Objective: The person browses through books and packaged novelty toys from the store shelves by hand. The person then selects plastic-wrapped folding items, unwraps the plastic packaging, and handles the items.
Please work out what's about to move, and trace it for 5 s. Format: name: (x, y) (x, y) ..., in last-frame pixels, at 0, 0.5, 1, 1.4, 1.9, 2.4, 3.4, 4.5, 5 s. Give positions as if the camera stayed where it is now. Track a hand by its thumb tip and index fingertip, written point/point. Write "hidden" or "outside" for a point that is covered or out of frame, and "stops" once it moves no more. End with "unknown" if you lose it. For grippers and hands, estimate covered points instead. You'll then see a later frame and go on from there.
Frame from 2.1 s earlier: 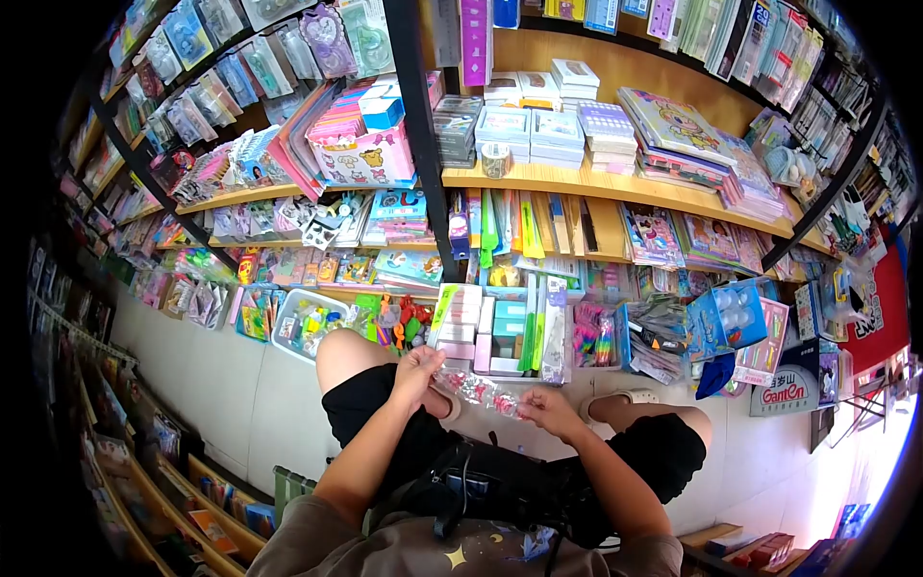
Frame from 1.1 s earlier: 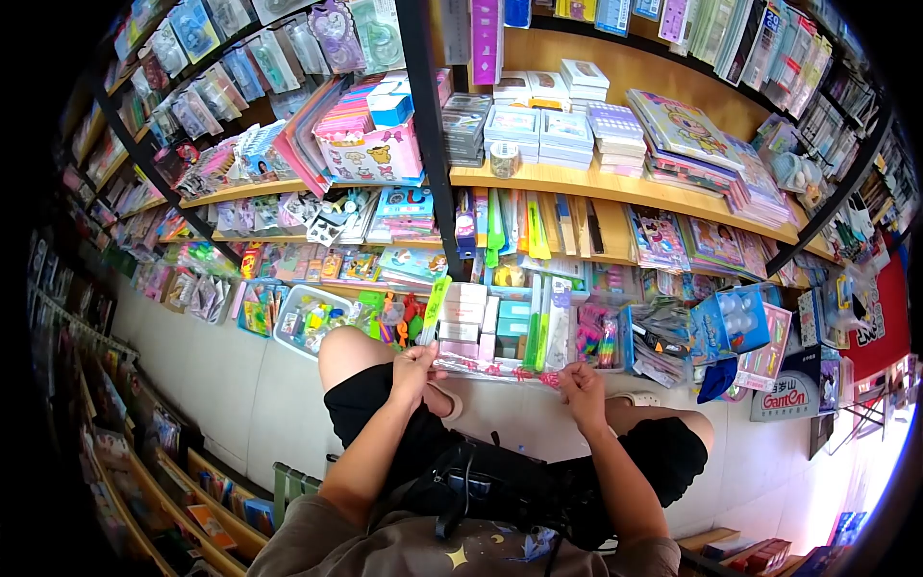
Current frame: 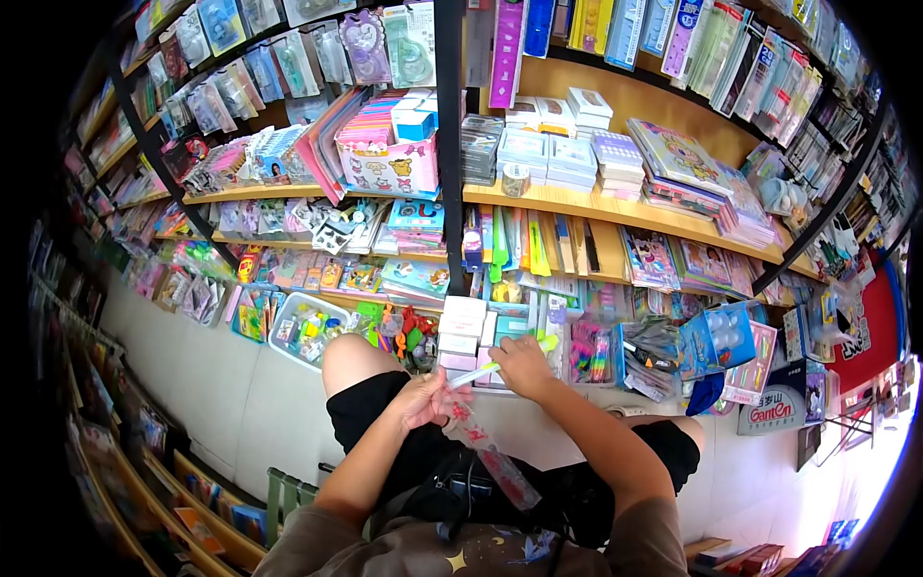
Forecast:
clear plastic sleeve with red print: (486, 450) (488, 365) (476, 366) (481, 335) (415, 289) (417, 287) (429, 293) (432, 273) (477, 306)
lime green and white long folding toy: (500, 364) (586, 352) (542, 351) (546, 345) (535, 367) (519, 372) (528, 382) (482, 344) (493, 329)
left hand: (439, 365)/(461, 379) (395, 328)/(421, 335) (391, 332)/(420, 340) (482, 348)/(495, 342) (434, 297)/(439, 298) (440, 294)/(448, 295) (458, 300)/(462, 299) (479, 325)/(481, 320) (490, 334)/(499, 324)
right hand: (503, 374)/(492, 354) (578, 355)/(571, 363) (534, 377)/(542, 370) (518, 351)/(527, 356) (541, 377)/(531, 383) (529, 390)/(523, 392) (534, 392)/(519, 404) (526, 411)/(524, 404) (524, 393)/(519, 391)

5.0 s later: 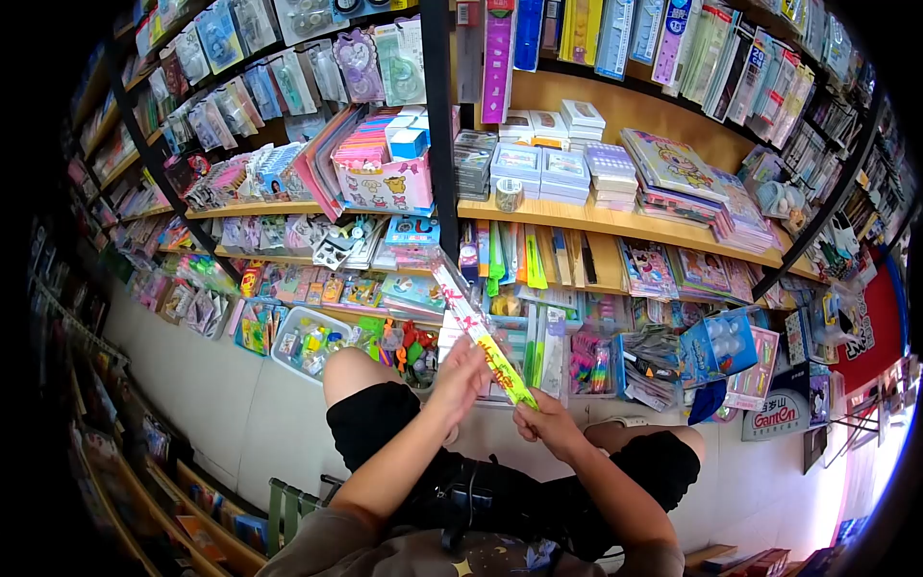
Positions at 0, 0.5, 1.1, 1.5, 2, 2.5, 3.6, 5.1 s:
clear plastic sleeve with red print: (470, 320) (463, 346) (450, 359) (452, 362) (457, 369) (486, 365) (532, 396) (539, 324)
lime green and white long folding toy: (485, 343) (470, 353) (456, 364) (456, 364) (461, 370) (487, 366) (533, 396) (551, 329)
left hand: (483, 348)/(492, 338) (485, 361)/(496, 363) (470, 361)/(474, 356) (479, 362)/(479, 350) (482, 367)/(487, 360) (467, 365)/(472, 360) (530, 416)/(528, 402) (483, 334)/(476, 312)
right hand: (518, 406)/(513, 403) (512, 407)/(510, 410) (505, 408)/(511, 395) (512, 387)/(519, 384) (520, 377)/(524, 377) (553, 364)/(558, 364) (552, 382)/(553, 371) (584, 328)/(588, 327)

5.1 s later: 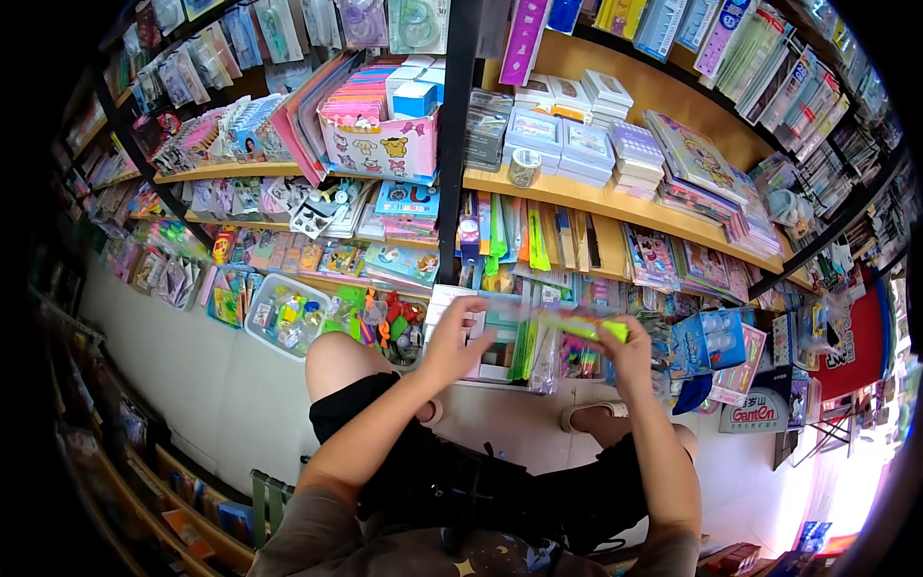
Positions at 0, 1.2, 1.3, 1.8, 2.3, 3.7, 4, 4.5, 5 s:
lime green and white long folding toy: (560, 322) (541, 222) stops
left hand: (491, 330)/(483, 305) (496, 346)/(492, 341) (498, 352)/(493, 348) (504, 358)/(499, 354) (495, 362)/(490, 357) (535, 367)/(529, 371) (524, 366)/(522, 366) (492, 352)/(491, 350) (479, 330)/(478, 334)
right hand: (600, 327)/(605, 327) (574, 380)/(573, 378) (559, 390)/(560, 380) (566, 376)/(570, 370) (561, 372)/(565, 376) (589, 327)/(590, 329) (608, 319)/(608, 319) (621, 324)/(619, 323) (617, 330)/(613, 331)

